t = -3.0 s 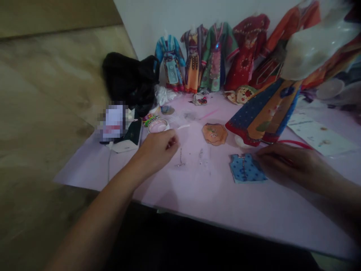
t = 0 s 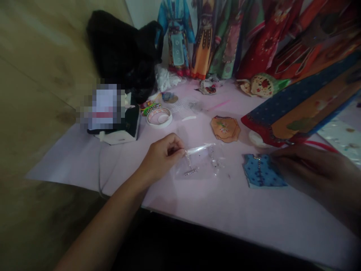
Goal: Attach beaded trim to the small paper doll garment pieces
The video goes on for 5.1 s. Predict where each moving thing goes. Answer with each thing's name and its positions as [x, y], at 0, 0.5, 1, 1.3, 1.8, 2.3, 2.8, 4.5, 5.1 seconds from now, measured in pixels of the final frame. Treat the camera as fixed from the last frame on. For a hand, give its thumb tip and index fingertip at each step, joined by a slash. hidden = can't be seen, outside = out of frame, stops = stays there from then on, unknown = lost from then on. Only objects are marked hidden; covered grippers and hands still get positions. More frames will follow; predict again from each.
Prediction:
clear plastic bag of beaded trim: [200, 161] [201, 162] [206, 170] [216, 184] [217, 194] [213, 173] [212, 167] hidden [233, 166]
left hand: [185, 152]/[182, 152] [188, 153]/[187, 147] [192, 159]/[192, 153] [199, 169]/[201, 164] [198, 173]/[203, 171] [196, 158]/[195, 154] [193, 153]/[192, 150] unknown
right hand: [279, 161]/[271, 155] [280, 161]/[270, 156] [280, 161]/[271, 156] [280, 159]/[271, 158] [278, 161]/[270, 158] [281, 159]/[270, 156] [283, 159]/[270, 155] [299, 146]/[290, 146] [295, 156]/[282, 155]

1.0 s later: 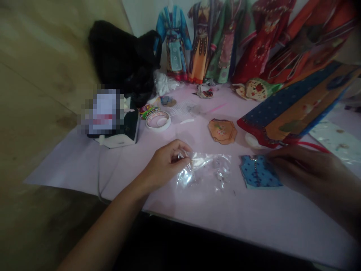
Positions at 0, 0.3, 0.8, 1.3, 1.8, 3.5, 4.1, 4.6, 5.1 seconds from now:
clear plastic bag of beaded trim: [204, 172] [215, 186] [215, 197] [210, 175] [208, 169] hidden [225, 167] [219, 162] [214, 164]
left hand: [191, 162]/[191, 155] [198, 171]/[200, 166] [197, 175]/[202, 173] [195, 160]/[193, 156] [191, 156]/[190, 153] unknown
right hand: [276, 162]/[267, 157] [276, 160]/[267, 159] [274, 162]/[266, 159] [277, 160]/[267, 157] [278, 160]/[267, 156] [292, 147]/[284, 147] [289, 157]/[277, 156] [265, 153]/[257, 146] [233, 153]/[226, 147]

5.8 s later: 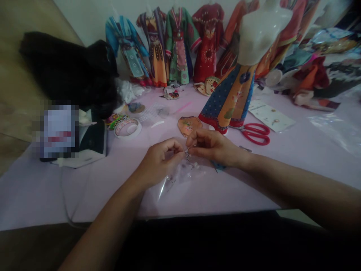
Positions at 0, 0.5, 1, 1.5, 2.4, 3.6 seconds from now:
clear plastic bag of beaded trim: [182, 175] [186, 158] [184, 151] [186, 147] [182, 153] [186, 165]
left hand: [185, 153]/[183, 157] [173, 144]/[171, 148] [169, 141]/[167, 149] [174, 148]/[172, 155] [172, 146]/[170, 150] [183, 152]/[181, 157]
right hand: [188, 153]/[190, 148] [191, 143]/[195, 138] [196, 137]/[199, 133] [198, 131]/[201, 129] [197, 135]/[194, 128] [186, 155]/[189, 156]

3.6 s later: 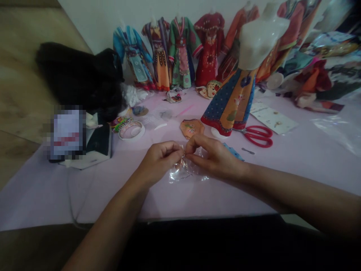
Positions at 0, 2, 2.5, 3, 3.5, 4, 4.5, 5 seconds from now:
clear plastic bag of beaded trim: [188, 167] [172, 138] [176, 151] stops
tiny gold bead ornament: hidden hidden hidden [271, 122] [273, 118] [275, 117] [281, 115] [267, 140]
right hand: [189, 157]/[191, 158] [184, 155]/[192, 154] [288, 113]/[282, 115] [280, 117]/[275, 116] [284, 115]/[277, 118] [283, 115]/[277, 118] [282, 115]/[276, 118] [286, 115]/[276, 113]

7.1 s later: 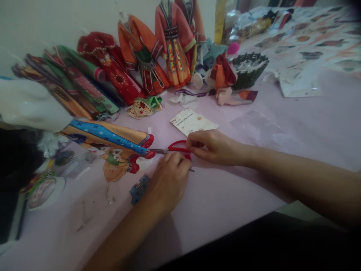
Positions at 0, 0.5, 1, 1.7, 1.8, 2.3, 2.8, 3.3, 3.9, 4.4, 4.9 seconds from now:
small blue dotted paper vest: [140, 190] [140, 190] [140, 190] [140, 190] [140, 190] [152, 194] [153, 193] [153, 195] stops
tiny gold bead ornament: [188, 146] [188, 147] [187, 154] [152, 199] [148, 203] [149, 193] [150, 192] [145, 195] [146, 199] [140, 205] [142, 202]
left hand: [188, 168]/[189, 171] [186, 170]/[190, 171] [181, 172]/[186, 176] [150, 202]/[150, 204] [146, 206]/[146, 208] [138, 208]/[137, 210] [140, 200]/[141, 198] [142, 198]/[143, 197] [143, 202]/[139, 202] [136, 206]/[136, 206] [129, 209]/[135, 206]
right hand: [193, 150]/[192, 153] [191, 151]/[191, 155] [190, 156]/[190, 158] [158, 202]/[160, 200] [153, 210]/[157, 208] [153, 194]/[153, 197] [159, 193]/[154, 197] [154, 196]/[149, 199] [154, 201]/[150, 201] [145, 202]/[149, 205] [150, 200]/[152, 205]

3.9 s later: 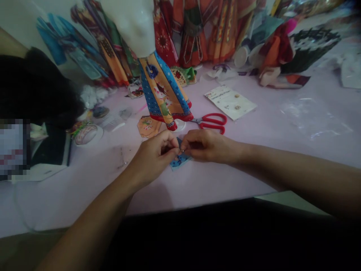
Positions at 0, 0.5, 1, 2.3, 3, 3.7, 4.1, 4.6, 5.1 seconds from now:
tiny gold bead ornament: [182, 151] [176, 154] [175, 154] [176, 154] [174, 153] [175, 153] [176, 152] hidden hidden
left hand: [181, 151]/[178, 150] [173, 153]/[174, 153] [163, 157]/[168, 156] [166, 160]/[176, 157] [166, 159]/[175, 158] [166, 159]/[174, 159] [166, 159]/[173, 159] [169, 162]/[174, 162] [167, 161]/[173, 162]
right hand: [188, 154]/[184, 154] [182, 153]/[183, 157] [182, 154]/[184, 158] [180, 153]/[184, 154] [183, 152]/[181, 153] [184, 155]/[183, 156] [184, 156]/[184, 157] [182, 159]/[185, 159] [184, 155]/[188, 154]

